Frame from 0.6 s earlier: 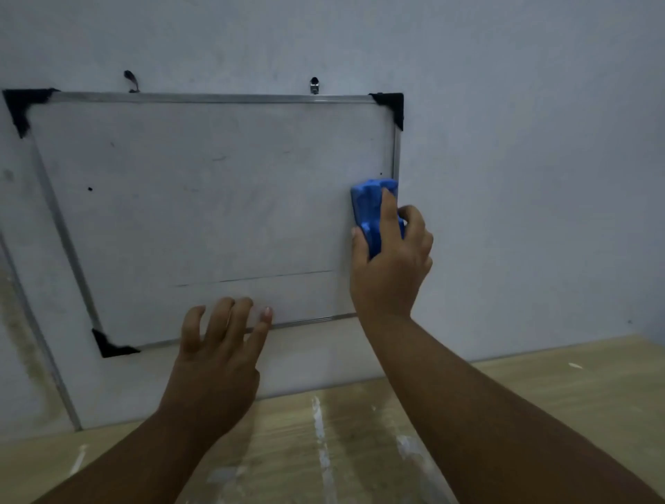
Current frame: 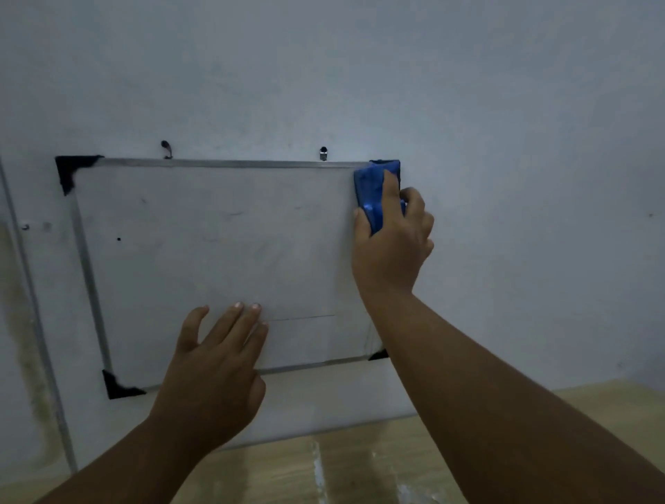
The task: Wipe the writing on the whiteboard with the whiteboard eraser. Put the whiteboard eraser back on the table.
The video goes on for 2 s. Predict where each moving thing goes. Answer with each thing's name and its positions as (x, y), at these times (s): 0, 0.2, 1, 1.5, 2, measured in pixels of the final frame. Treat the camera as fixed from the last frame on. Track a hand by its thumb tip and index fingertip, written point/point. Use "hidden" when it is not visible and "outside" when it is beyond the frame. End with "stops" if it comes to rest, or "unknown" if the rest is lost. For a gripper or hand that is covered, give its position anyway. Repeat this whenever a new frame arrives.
blue whiteboard eraser: (377, 200) (372, 262) (472, 396) (466, 417) (463, 424)
left hand: (251, 376)/(249, 337) (262, 386)/(250, 354) (462, 424)/(443, 397) (456, 430)/(439, 416) (452, 453)/(401, 414)
right hand: (362, 213)/(390, 175) (359, 279)/(384, 240) (480, 403)/(488, 372) (474, 424)/(477, 402) (483, 449)/(503, 414)

